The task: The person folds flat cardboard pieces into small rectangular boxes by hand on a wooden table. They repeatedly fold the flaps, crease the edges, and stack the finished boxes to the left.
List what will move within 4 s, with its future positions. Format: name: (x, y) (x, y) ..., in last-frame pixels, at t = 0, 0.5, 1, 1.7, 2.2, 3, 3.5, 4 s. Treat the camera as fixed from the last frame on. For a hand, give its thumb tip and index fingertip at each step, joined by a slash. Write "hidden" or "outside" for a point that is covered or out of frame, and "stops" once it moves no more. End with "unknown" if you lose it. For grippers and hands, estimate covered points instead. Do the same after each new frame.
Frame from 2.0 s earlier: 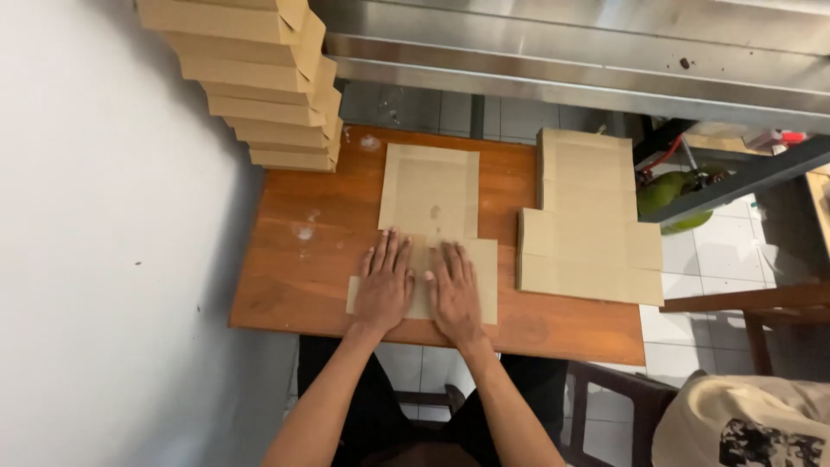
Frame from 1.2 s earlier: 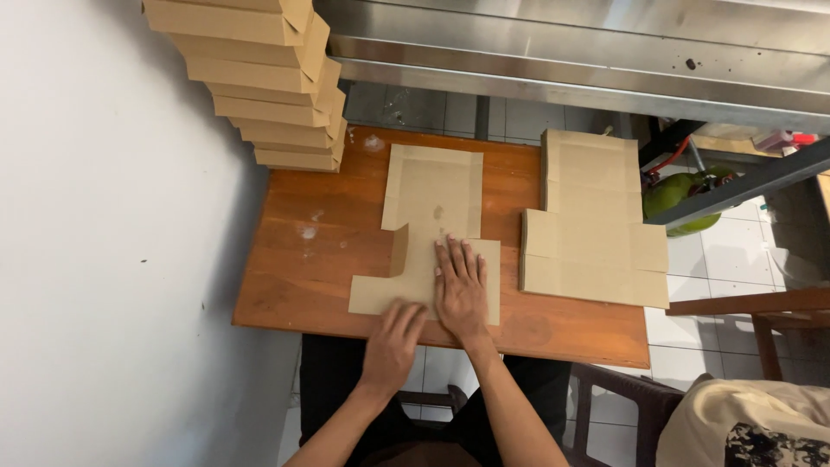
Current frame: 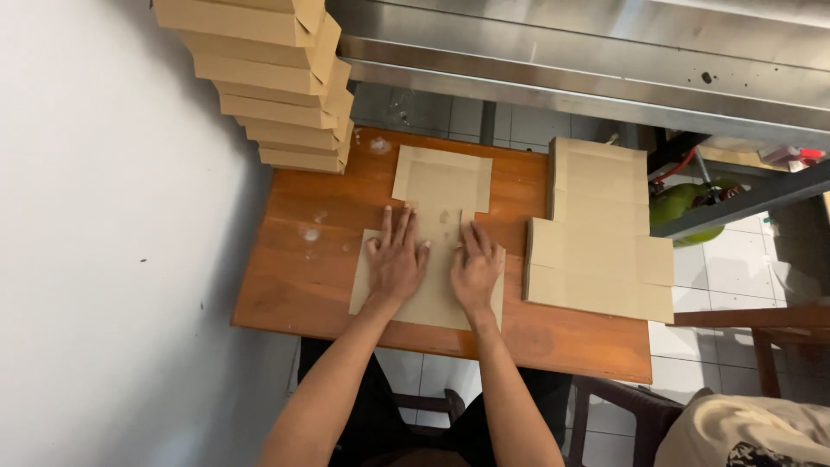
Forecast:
left hand: (428, 243)/(418, 217) (438, 249)/(417, 217) (439, 251)/(416, 219) (437, 269)/(447, 247) (429, 259)/(426, 231) (421, 223)/(402, 198) (430, 217)/(422, 194) (434, 212)/(425, 184)
right hand: (462, 245)/(462, 225) (445, 241)/(455, 216) (453, 268)/(459, 256) (443, 260)/(453, 230) (442, 261)/(456, 233) (460, 228)/(489, 213) (448, 217)/(463, 207) (446, 213)/(456, 183)

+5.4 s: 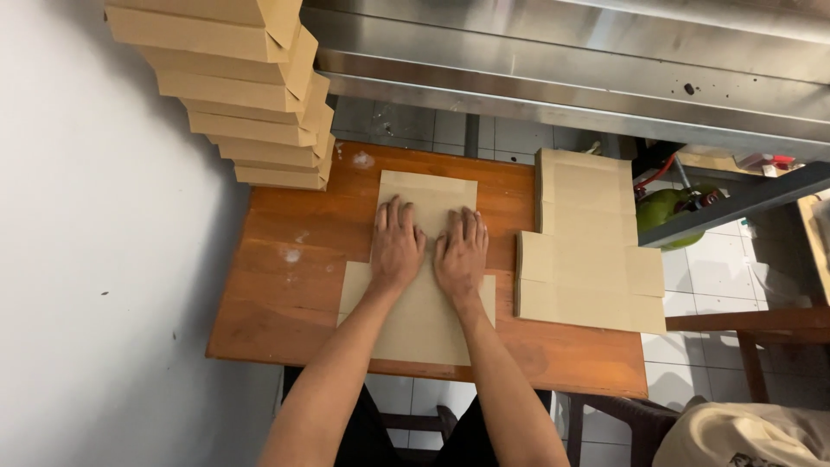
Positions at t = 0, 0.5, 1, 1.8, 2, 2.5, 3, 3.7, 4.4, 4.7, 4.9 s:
brown cardboard box blank with grease spots: (424, 265) (421, 268) (421, 272) (422, 275) (419, 273) (426, 278) (426, 276) (436, 297) (427, 303) (429, 296) (429, 285)
left hand: (416, 228)/(411, 208) (427, 205)/(443, 179) (421, 219)/(407, 188) (420, 220)/(397, 185) (418, 220)/(402, 179) (373, 238)/(368, 219) (339, 354)/(341, 396) (347, 378)/(340, 399) (359, 380)/(362, 331) (374, 338)/(376, 316) (380, 315)/(374, 312)
right hand: (444, 234)/(451, 214) (442, 236)/(452, 215) (442, 237)/(450, 217) (451, 234)/(473, 210) (462, 285)/(474, 264) (492, 412)/(495, 389) (472, 366)/(454, 396) (472, 399)/(459, 407) (470, 389)/(466, 361) (472, 366)/(479, 348) (464, 345)/(467, 339)

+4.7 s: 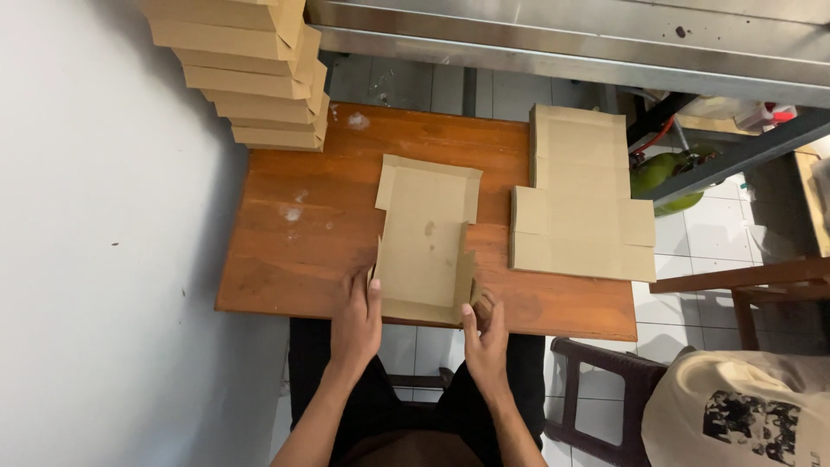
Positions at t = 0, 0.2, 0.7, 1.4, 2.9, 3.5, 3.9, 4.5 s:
brown cardboard box blank with grease spots: (424, 243) (424, 234) (422, 224) (422, 224) (422, 231) stops
left hand: (373, 281)/(374, 264) (378, 262)/(373, 264) (387, 245)/(357, 225) (388, 252)/(385, 226) (346, 202)/(379, 191) (390, 258)/(371, 203) (383, 238)/(354, 211) (370, 225)/(372, 196)
right hand: (467, 308)/(473, 292) (459, 289)/(462, 285) (458, 263)/(468, 244) (459, 258)/(457, 234) (484, 223)/(473, 197) (464, 235)/(476, 199) (459, 246)/(476, 212) (454, 254)/(474, 217)

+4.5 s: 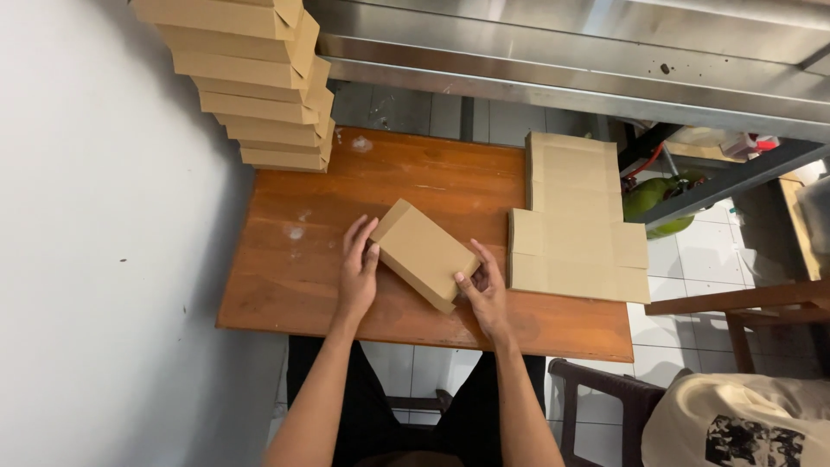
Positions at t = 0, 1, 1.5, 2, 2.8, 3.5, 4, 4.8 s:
left hand: (375, 245)/(378, 218) (445, 304)/(419, 233) (443, 300)/(418, 235) (436, 295)/(417, 234) (378, 283)/(385, 260) (383, 263)/(379, 231) (385, 263)/(379, 228) (407, 292)/(403, 230)
right hand: (456, 275)/(475, 239) (457, 271)/(480, 240) (454, 269)/(466, 239) (442, 290)/(455, 258) (453, 299)/(449, 252) (457, 269)/(464, 241) (457, 270)/(465, 241) (439, 293)/(440, 245)

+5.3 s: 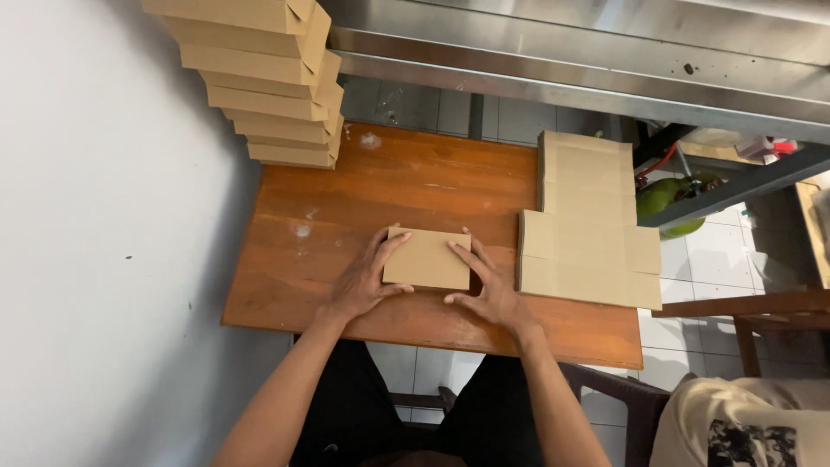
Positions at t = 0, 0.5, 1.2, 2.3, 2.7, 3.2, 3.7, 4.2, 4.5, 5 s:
brown cardboard box blank with grease spots: (427, 259) (425, 247) (423, 241) (375, 144) stops
plain brown cardboard box blank: (590, 221) (590, 221) (590, 221) (590, 221) (590, 221) (590, 221) (590, 221) (591, 217) (593, 216) (573, 221)
left hand: (416, 294)/(410, 235) (402, 263)/(388, 216) (397, 255)/(401, 221) (382, 244)/(370, 218) stops
right hand: (443, 302)/(447, 243) (451, 305)/(454, 252) (436, 291)/(446, 247) (398, 168)/(400, 125) (398, 195)/(427, 142) (501, 285)/(507, 268) (513, 289)/(524, 267) (522, 288)/(534, 267) (556, 281)/(543, 272) (525, 285)/(511, 277)

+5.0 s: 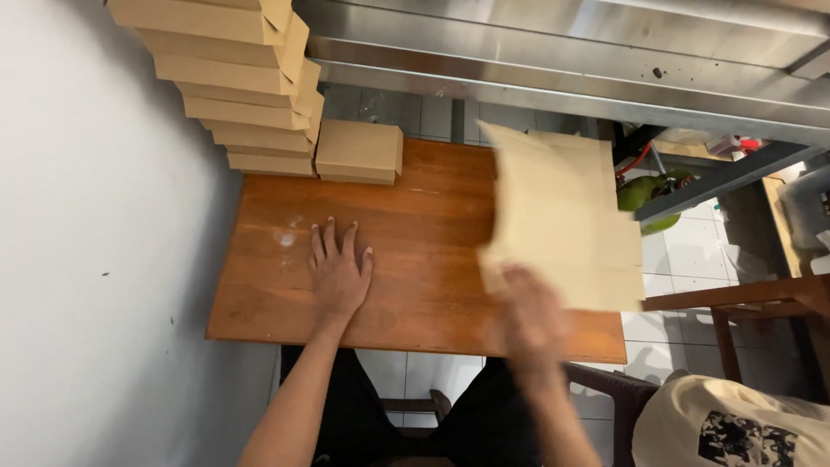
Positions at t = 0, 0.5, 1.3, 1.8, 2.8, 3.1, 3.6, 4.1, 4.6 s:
plain brown cardboard box blank: (555, 221) (422, 270) (424, 262) (424, 260) (422, 261) (424, 256) (424, 266) (421, 258) (417, 254)
left hand: (369, 253)/(354, 228) (351, 247)/(353, 228) (393, 321)/(400, 302) (384, 320)/(389, 289) (392, 319)/(391, 286) (390, 317)/(403, 297) (349, 356)/(356, 358) (385, 336)/(373, 320) (419, 356)/(414, 322)
right hand: (510, 285)/(497, 278) (408, 364)/(419, 313) (418, 313)/(422, 288) (444, 351)/(443, 315) (473, 327)/(485, 297) (471, 315)/(467, 294) (492, 359)/(484, 365) (488, 338)/(486, 347) (454, 332)/(479, 315)

